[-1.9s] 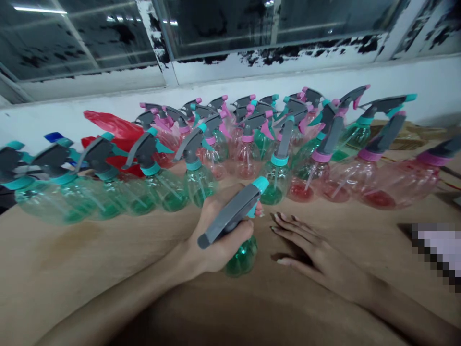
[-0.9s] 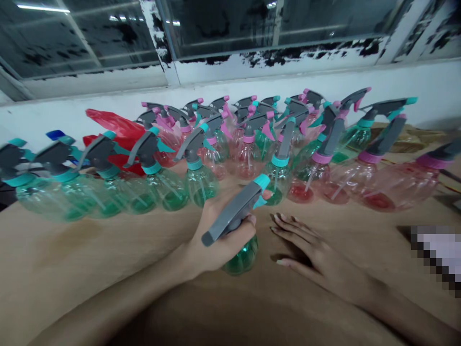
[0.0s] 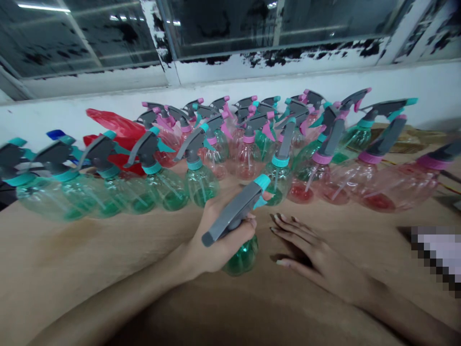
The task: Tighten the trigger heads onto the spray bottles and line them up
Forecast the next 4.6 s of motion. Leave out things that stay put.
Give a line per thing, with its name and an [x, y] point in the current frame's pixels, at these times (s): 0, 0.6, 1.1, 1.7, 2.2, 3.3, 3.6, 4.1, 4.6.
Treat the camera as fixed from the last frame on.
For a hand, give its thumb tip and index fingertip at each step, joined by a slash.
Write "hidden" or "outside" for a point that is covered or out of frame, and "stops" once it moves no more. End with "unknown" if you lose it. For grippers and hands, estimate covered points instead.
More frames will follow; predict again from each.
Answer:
green spray bottle with grey and teal trigger: [239, 229] [238, 230] [239, 229] [239, 229] [239, 229] [236, 234] [238, 234] [236, 189] [232, 170]
left hand: [251, 219]/[264, 212] [248, 221]/[268, 213] [250, 218]/[265, 213] [252, 218]/[266, 213] [254, 216]/[262, 216] [249, 217]/[254, 218] [264, 222]/[253, 196] [217, 255]/[221, 231] [225, 258]/[232, 238]

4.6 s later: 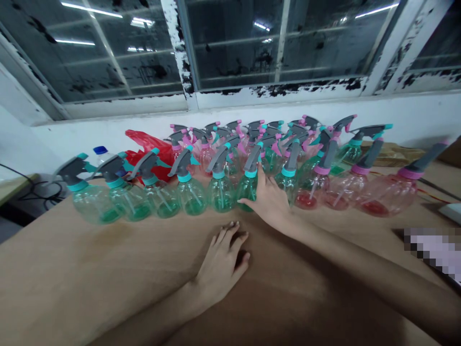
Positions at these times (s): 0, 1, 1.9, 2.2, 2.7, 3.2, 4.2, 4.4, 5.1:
green spray bottle with grey and teal trigger: [287, 176] [287, 176] [288, 195] [282, 218] [274, 225] [280, 222] stops
left hand: [245, 254]/[250, 237] [266, 245]/[267, 228] [268, 219]/[266, 205] [305, 218]/[289, 183] [283, 218]/[299, 194] [284, 219]/[303, 201] [290, 219]/[302, 197] stops
right hand: [241, 198]/[258, 164] [286, 189]/[299, 169] [273, 217]/[291, 197] [266, 258]/[273, 220] [266, 283]/[269, 222] [286, 279]/[274, 227] [284, 269]/[275, 228] stops

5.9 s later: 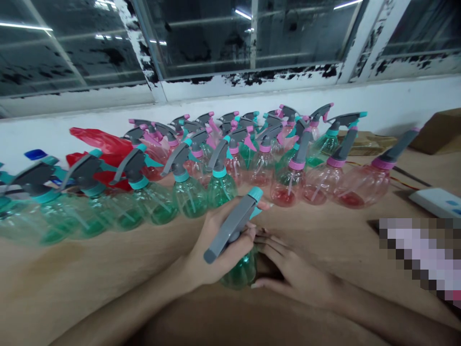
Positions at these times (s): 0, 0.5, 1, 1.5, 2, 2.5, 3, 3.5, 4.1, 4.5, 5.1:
left hand: [254, 233]/[271, 211] [252, 232]/[271, 218] [250, 233]/[265, 212] [250, 234]/[266, 212] [250, 234]/[265, 211] [250, 234]/[267, 209] [250, 235]/[266, 208] [250, 233]/[269, 211] [250, 236]/[262, 233] [248, 229]/[253, 228] [248, 229]/[256, 225]
right hand: [257, 289]/[249, 245] [258, 288]/[247, 247] [258, 289]/[249, 248] [258, 287]/[248, 248] [259, 287]/[248, 249] [259, 286]/[248, 248] [259, 287]/[248, 247] [266, 298]/[255, 236] [273, 268]/[264, 226] [273, 260]/[264, 225] [273, 258]/[263, 224]

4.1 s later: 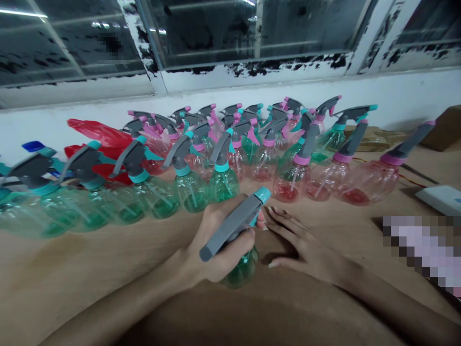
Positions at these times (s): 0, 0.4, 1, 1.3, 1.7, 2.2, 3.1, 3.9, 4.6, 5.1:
left hand: [254, 231]/[267, 229] [252, 225]/[257, 223] [252, 225]/[259, 220] [253, 225]/[257, 222] [253, 225]/[256, 220] [250, 232]/[259, 224] [250, 230]/[263, 217] [252, 225]/[256, 218] [253, 230]/[265, 225] [258, 235]/[264, 233]
right hand: [274, 263]/[265, 221] [274, 255]/[265, 220] [274, 253]/[265, 220] [274, 254]/[265, 220] [275, 252]/[265, 219] stops

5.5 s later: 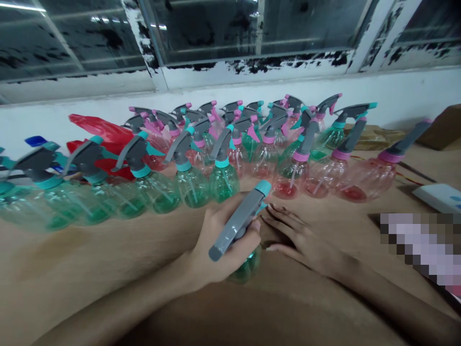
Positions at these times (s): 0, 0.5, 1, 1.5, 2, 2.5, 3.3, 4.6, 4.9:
green spray bottle with grey and teal trigger: [241, 236] [247, 227] [260, 192] [261, 167] [258, 164] stops
pink spray bottle with grey and pink trigger: [296, 163] [296, 163] [296, 163] [296, 163] [296, 163] [296, 163] [296, 162] [252, 233] [239, 226]
left hand: [259, 224]/[261, 224] [261, 209]/[262, 206] [287, 185]/[275, 173] [257, 246]/[258, 229] [261, 261]/[260, 229] [257, 258]/[258, 228] [251, 249]/[256, 229] [266, 225]/[282, 204] [250, 217]/[270, 194]
right hand: [272, 248]/[265, 217] [264, 271]/[260, 220] [253, 222]/[263, 187] [253, 187]/[268, 165] [250, 184]/[265, 163] [305, 182]/[309, 165] [287, 175]/[299, 161] [259, 284]/[255, 232] [273, 242]/[266, 220]

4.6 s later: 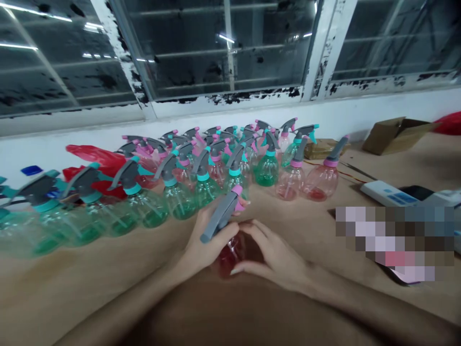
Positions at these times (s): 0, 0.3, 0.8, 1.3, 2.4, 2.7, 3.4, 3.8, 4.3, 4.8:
pink spray bottle with grey and pink trigger: [227, 232] [216, 226] [212, 224] stops
left hand: [236, 222]/[247, 205] [224, 218]/[238, 198] [220, 217]/[232, 201] [221, 216]/[231, 204] [222, 213]/[230, 205] [223, 213]/[231, 204] [220, 221]/[237, 195] [220, 220]/[235, 198] [220, 218]/[229, 215] [220, 221]/[234, 205]
right hand: [234, 273]/[231, 232] [251, 242]/[245, 224] [256, 243]/[248, 224] [257, 244]/[249, 224] stops

